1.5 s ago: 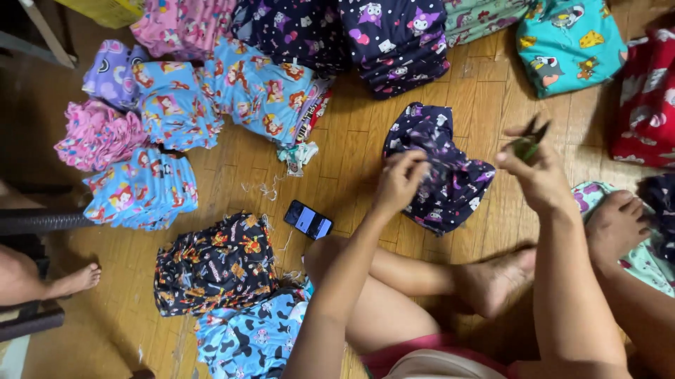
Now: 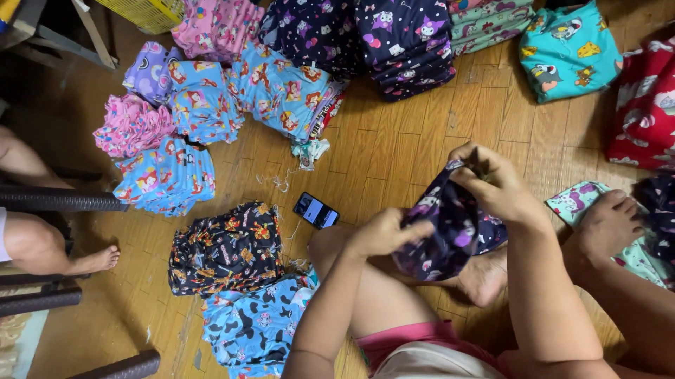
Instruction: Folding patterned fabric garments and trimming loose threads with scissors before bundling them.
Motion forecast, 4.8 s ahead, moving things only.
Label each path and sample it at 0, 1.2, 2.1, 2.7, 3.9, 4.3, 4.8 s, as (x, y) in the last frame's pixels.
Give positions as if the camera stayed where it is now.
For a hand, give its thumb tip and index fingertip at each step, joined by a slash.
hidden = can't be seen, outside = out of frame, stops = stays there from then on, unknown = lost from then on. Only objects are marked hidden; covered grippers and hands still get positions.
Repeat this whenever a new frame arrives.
navy cartoon-print shirt: (448, 226) (415, 199) (404, 203) (476, 201) (454, 217) (443, 224) (445, 209)
green thread snips: hidden (456, 161) (442, 179) hidden (539, 156) (494, 171) (516, 163)
left hand: (429, 228)/(419, 235) (405, 199)/(391, 171) (412, 189)/(385, 163) (378, 256)/(367, 240) (392, 199)/(395, 195) (428, 215)/(418, 201) (395, 197)/(393, 188)
right hand: (454, 175)/(453, 168) (431, 168)/(434, 154) (428, 188)/(428, 175) (622, 115)/(608, 110) (504, 170)/(505, 163) (466, 190)/(460, 175) (494, 171)/(490, 160)

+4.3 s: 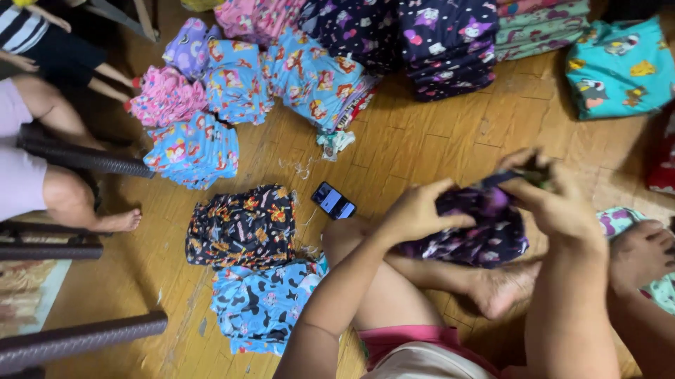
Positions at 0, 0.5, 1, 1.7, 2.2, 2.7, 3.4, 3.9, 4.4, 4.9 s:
navy cartoon-print shirt: (475, 221) (477, 208) (442, 207) (405, 213) (417, 205) (419, 202) (411, 211) (391, 226) (385, 229) (382, 234)
green thread snips: (538, 173) (563, 168) (479, 172) (485, 175) (484, 180) (495, 178) (502, 173) (509, 176) stops
left hand: (460, 211)/(451, 195) (427, 190)/(425, 180) (441, 181)/(440, 162) (420, 190)/(419, 188) (429, 196)/(425, 198) (434, 201)/(427, 200) (430, 200)/(427, 194) (419, 204)/(405, 212) (412, 207)/(407, 208) (413, 214)/(399, 215)
right hand: (504, 189)/(499, 174) (536, 174)/(534, 162) (462, 171)/(466, 186) (453, 178)/(452, 167) (450, 189)/(454, 174) (461, 183)/(464, 174) (473, 166)/(470, 173) (477, 168)/(478, 174) (468, 166)/(467, 183) (471, 164)/(472, 179)

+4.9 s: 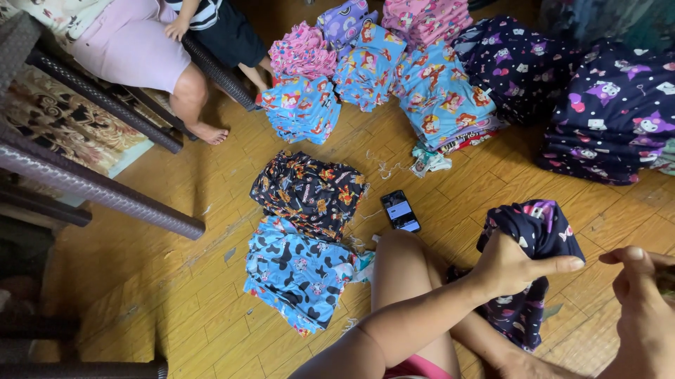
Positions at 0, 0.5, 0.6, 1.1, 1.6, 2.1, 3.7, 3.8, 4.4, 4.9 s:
navy cartoon-print shirt: (525, 263) (526, 263) (526, 263) (528, 263) (529, 263) (527, 263) (448, 286) (456, 291) (450, 289) (440, 286)
left hand: (578, 262)/(556, 255) (580, 265)/(556, 258) (581, 266)/(552, 258) (582, 266)/(549, 262) (588, 266)/(562, 249) (584, 260)/(556, 266) (368, 271)/(368, 264) (393, 287)/(392, 275) (386, 273)/(386, 269) (374, 260)/(379, 263)

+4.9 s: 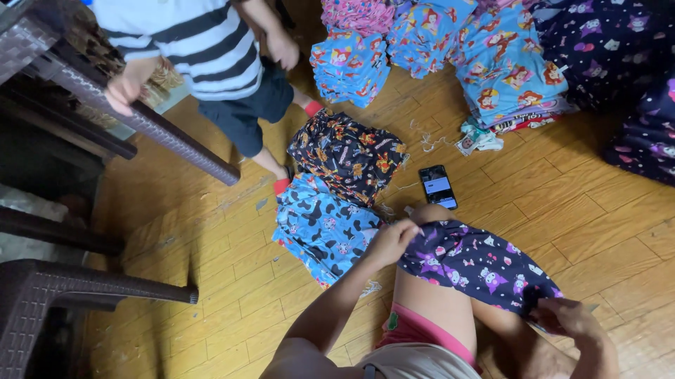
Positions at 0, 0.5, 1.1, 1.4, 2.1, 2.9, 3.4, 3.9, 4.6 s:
navy cartoon-print shirt: (477, 265) (474, 246) (493, 265) (506, 274) (511, 261) outside outside outside (632, 252)
left hand: (414, 229)/(418, 233) (394, 184)/(399, 184) (402, 218)/(408, 221) (421, 231)/(404, 249) (439, 234)/(441, 234) (536, 196)/(536, 180) (585, 115)/(596, 90) (569, 103)/(597, 94) (522, 244)/(521, 232)
right hand: (544, 300)/(539, 311) (571, 262)/(560, 268) (608, 270)/(607, 264) (588, 300)/(587, 311) (600, 277)/(602, 265) outside unknown

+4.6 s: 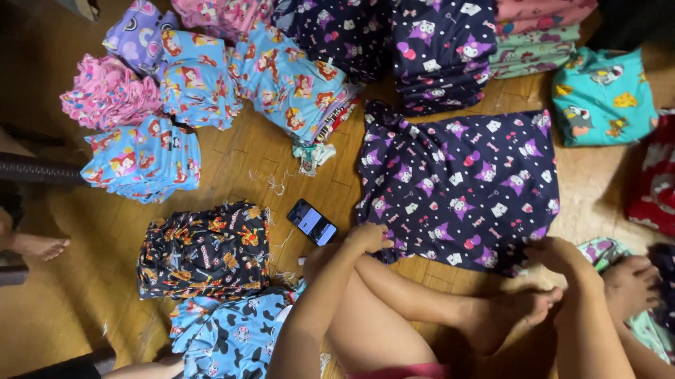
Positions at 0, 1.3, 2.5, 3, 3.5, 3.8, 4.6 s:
navy cartoon-print shirt: (459, 189) (427, 174) (427, 174) (427, 174) (453, 199) (454, 198) (469, 194)
navy cartoon-print shorts: (337, 37) (331, 16) (497, 173) (472, 158) (463, 178) (466, 157) (466, 157)
left hand: (388, 244)/(383, 231) (343, 45)/(341, 40) (463, 217)/(470, 197) (390, 159)/(381, 150) (373, 238)/(366, 231) (354, 228)/(354, 222) (340, 228)/(338, 222)
right hand: (530, 254)/(527, 251) (552, 170)/(556, 166) (485, 157)/(475, 151) (551, 147)/(549, 139) (522, 231)/(528, 235) (551, 244)/(562, 246) (542, 238)/(543, 241)

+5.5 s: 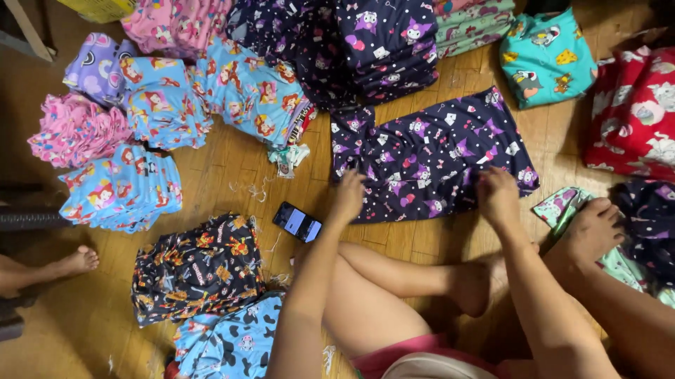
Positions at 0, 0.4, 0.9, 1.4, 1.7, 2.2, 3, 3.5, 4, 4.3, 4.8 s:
navy cartoon-print shirt: (432, 163) (438, 151) (436, 151) (441, 150) (433, 149) (425, 123) (430, 120) (428, 112) (424, 122) (427, 131) (420, 166)
left hand: (361, 188)/(362, 177) (382, 204)/(380, 184) (369, 191)/(358, 173) (371, 193)/(367, 183) (373, 179)/(370, 174) (363, 146)/(356, 140) (361, 158)/(357, 156) (346, 125)/(346, 117) (349, 120)/(346, 117) (365, 178)/(358, 170) (390, 183)/(380, 165)
right hand: (479, 186)/(481, 176) (512, 177)/(520, 165) (521, 179)/(524, 177) (495, 190)/(499, 193) (493, 184)/(499, 183) (527, 132)/(534, 124) (478, 153)/(491, 136) (479, 131)/(484, 118) (481, 95)/(482, 91) (503, 128)/(508, 130) (509, 157)/(520, 165)

